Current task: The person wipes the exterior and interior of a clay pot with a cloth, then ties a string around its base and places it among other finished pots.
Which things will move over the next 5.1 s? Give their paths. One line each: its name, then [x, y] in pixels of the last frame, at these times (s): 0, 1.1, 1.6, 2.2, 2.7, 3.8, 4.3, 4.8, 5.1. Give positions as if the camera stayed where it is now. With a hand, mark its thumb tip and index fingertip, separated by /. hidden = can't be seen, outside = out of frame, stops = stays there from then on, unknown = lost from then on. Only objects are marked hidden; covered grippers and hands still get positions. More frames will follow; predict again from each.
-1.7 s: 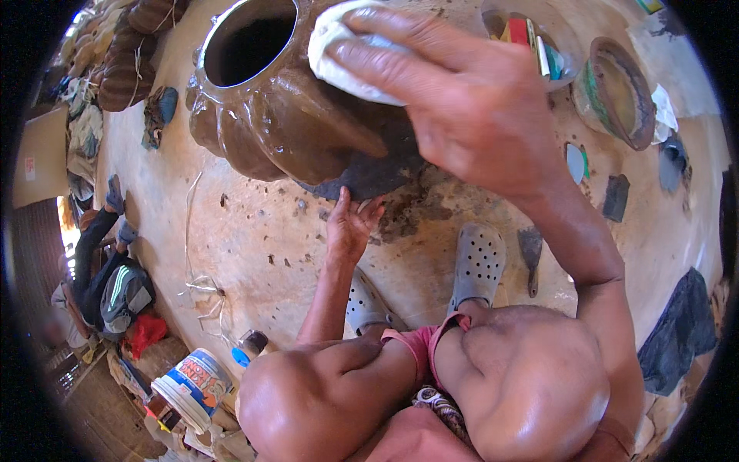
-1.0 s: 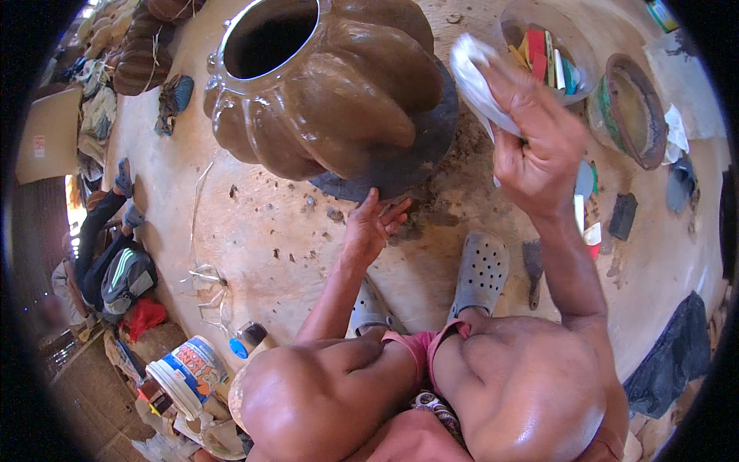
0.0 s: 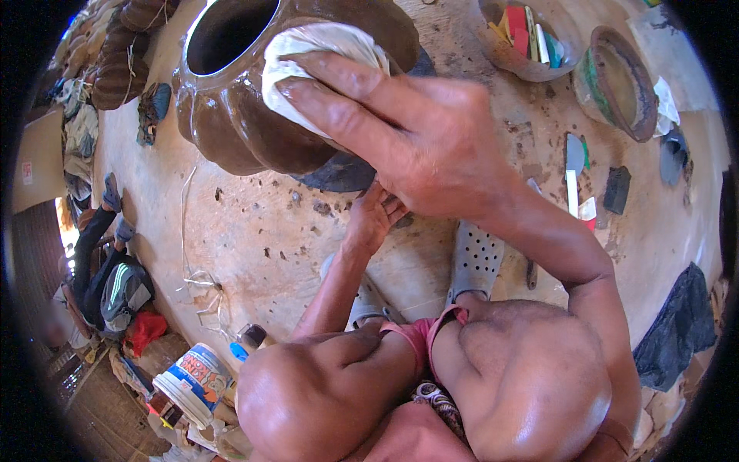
white wiping cloth: [312, 69] [323, 30] [405, 116] [320, 97] [447, 144] [458, 1] [350, 80] [377, 65] [433, 147]
glossy ribbed clay pot: [283, 79] [284, 76] [304, 66] [314, 67] [328, 65] [359, 47] [368, 38] stops
dark round pottery wheel: [352, 144] [351, 141] [359, 135] [352, 142] [362, 134] [353, 123] [346, 118] stops
left hand: [376, 175]/[394, 176] [343, 177]/[366, 180] [344, 175]/[363, 174] [332, 176]/[349, 174] [355, 178]/[369, 177] [294, 159]/[302, 160] [317, 158]/[315, 160] [334, 166]/[331, 166] [337, 166]/[334, 166]
right hand: [355, 133]/[306, 90] [425, 80]/[348, 44] [418, 143]/[392, 120] [374, 137]/[319, 102] [450, 157]/[437, 121] [459, 42]/outside [379, 117]/[342, 96] [401, 83]/[387, 74] [453, 146]/[435, 120]

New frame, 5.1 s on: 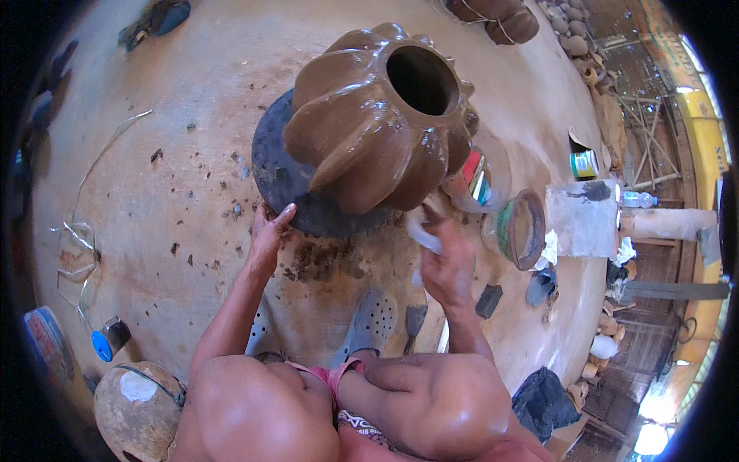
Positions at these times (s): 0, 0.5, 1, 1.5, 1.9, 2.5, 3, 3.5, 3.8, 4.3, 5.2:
white wiping cloth: [423, 231] [435, 167] [449, 226] [429, 180] [472, 199] [426, 201] [403, 216] [415, 169] [389, 225] [481, 192] [436, 70]
left hand: [293, 203]/[281, 200] [306, 215]/[289, 209] [324, 223]/[319, 225] [341, 230]/[339, 237] [324, 223]/[321, 230] [299, 208]/[290, 207] [280, 200]/[284, 207] [284, 205]/[285, 211] [286, 208]/[286, 211] [275, 199]/[271, 199] [345, 263]/[334, 252]
right hand: [434, 236]/[436, 216] [434, 193]/[444, 144] [443, 237]/[456, 201] [426, 210]/[443, 154] [462, 213]/[482, 173] [425, 214]/[421, 188] [410, 229]/[405, 213] [406, 217]/[406, 183] [401, 239]/[397, 217] [496, 212]/[486, 174] [467, 83]/[455, 76]

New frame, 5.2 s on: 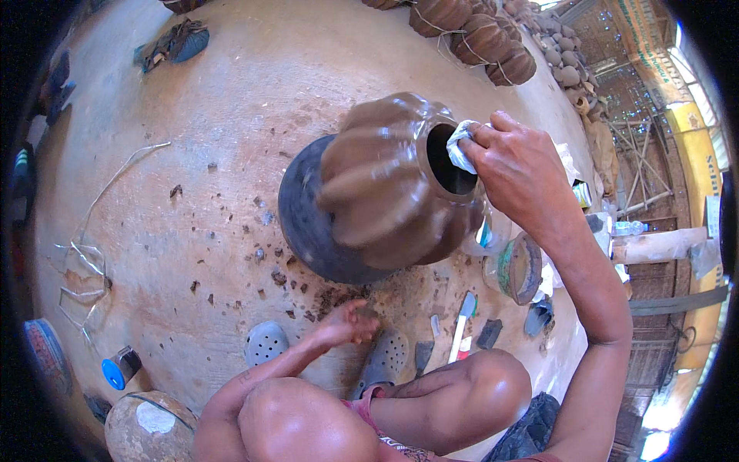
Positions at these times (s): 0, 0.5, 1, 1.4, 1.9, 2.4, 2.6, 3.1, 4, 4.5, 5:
white wiping cloth: [462, 146] [470, 154] [461, 159] [472, 160] [461, 172] [531, 262] [467, 335] [463, 323] hidden hidden hidden
left hand: [362, 306]/[349, 294] [304, 228]/[295, 235] [293, 214]/[288, 220] [343, 278]/[334, 284] [291, 223]/[277, 218] [311, 257]/[286, 247] [294, 266]/[275, 253] [274, 294]/[276, 295] [100, 250]/[89, 257] [76, 240]/[81, 243] unknown
right hand: [487, 159]/[478, 151] [495, 162]/[490, 162] [485, 174]/[485, 170] [491, 174]/[491, 168] [480, 167]/[482, 157] [535, 252]/[531, 238] [468, 323]/[469, 320] [433, 333]/[442, 321] [345, 292]/[347, 272] [342, 260]/[350, 247] [555, 269]/[555, 256]

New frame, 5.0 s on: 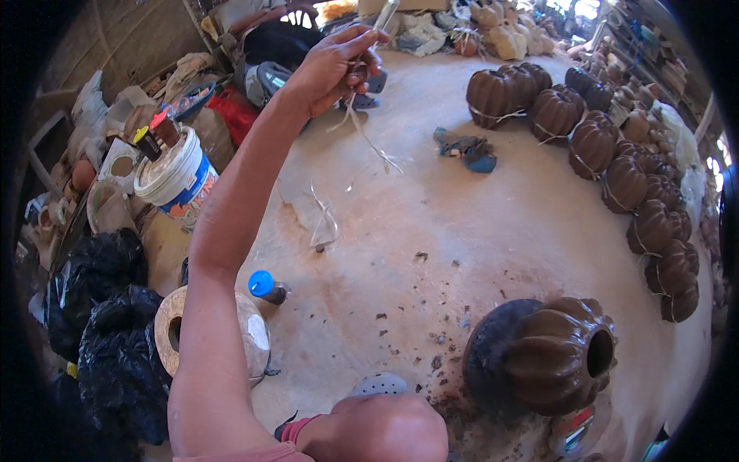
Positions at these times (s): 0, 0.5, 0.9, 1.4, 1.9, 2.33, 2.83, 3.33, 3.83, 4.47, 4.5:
long pale plastic string: [356, 87] [603, 208] [519, 364] [461, 384] [514, 420] [522, 438] [529, 449] [601, 370] [595, 281] [542, 291] [539, 292]
left hand: [371, 38]/[383, 45] [611, 98]/[627, 106] [433, 196]/[424, 218] [470, 413]/[528, 348] [484, 422]/[490, 418] [513, 424]/[527, 410] [480, 433]/[495, 425] [557, 320]/[574, 302] [569, 248]/[561, 243] [530, 282]/[523, 277] [526, 284]/[520, 280]
right hand: [605, 457]/[610, 453] [493, 349]/[522, 320] [541, 372]/[537, 357] [483, 395]/[476, 375] [539, 431]/[540, 417] [518, 447]/[529, 417] [516, 461]/[535, 461] [627, 453]/[634, 452] [624, 333]/[622, 341] [583, 376]/[579, 384] [581, 381]/[577, 389]

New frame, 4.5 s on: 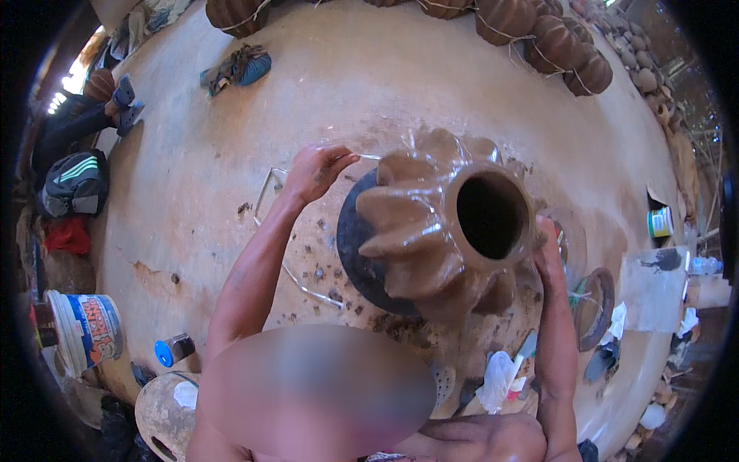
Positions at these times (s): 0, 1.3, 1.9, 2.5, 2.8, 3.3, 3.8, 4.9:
long pale plastic string: [374, 157] [409, 319] [421, 311] [410, 302] [411, 301] [411, 302] [417, 311] [414, 305]
left hand: [356, 157]/[349, 157] [416, 330]/[424, 333] [432, 322]/[436, 319] [415, 302]/[409, 307] [411, 300]/[412, 300] [408, 305]/[412, 302] [412, 307]/[410, 314] [407, 304]/[409, 303]
right hand: [517, 217]/[519, 225] [407, 361]/[407, 357] [432, 336]/[434, 329] [426, 316]/[427, 311] [433, 307]/[438, 298] [421, 324]/[426, 312] [516, 352]/[527, 356] [421, 328]/[425, 310]

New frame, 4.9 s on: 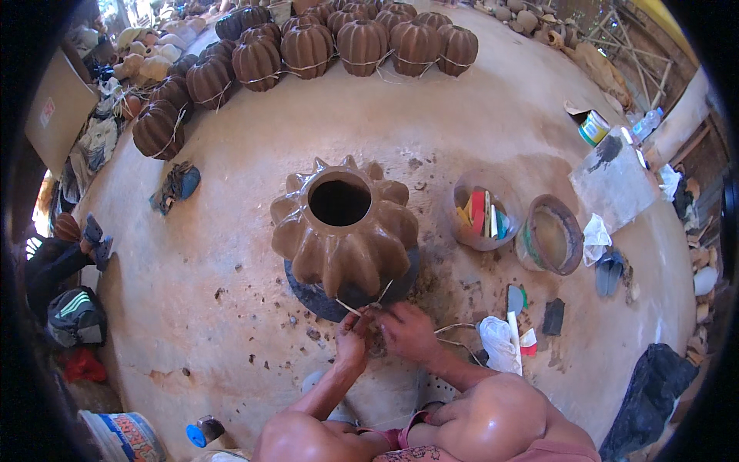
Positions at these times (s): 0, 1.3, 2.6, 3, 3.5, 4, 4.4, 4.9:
long pale plastic string: [369, 308] [376, 310] [366, 293] [365, 292] [366, 291] [364, 291] [362, 295] [358, 296]
left hand: [367, 312]/[370, 311] [375, 314]/[379, 313] [356, 301]/[348, 306] [356, 300]/[347, 306] [354, 300]/[344, 306] [337, 299]/[333, 303] [315, 297]/[313, 294] [313, 293]/[310, 288]
right hand: [382, 324]/[376, 306] [399, 316]/[405, 304] [397, 284]/[410, 290] [402, 282]/[417, 289] [401, 281]/[415, 287] [395, 290]/[412, 295] [387, 303]/[401, 304] [382, 307]/[396, 307]

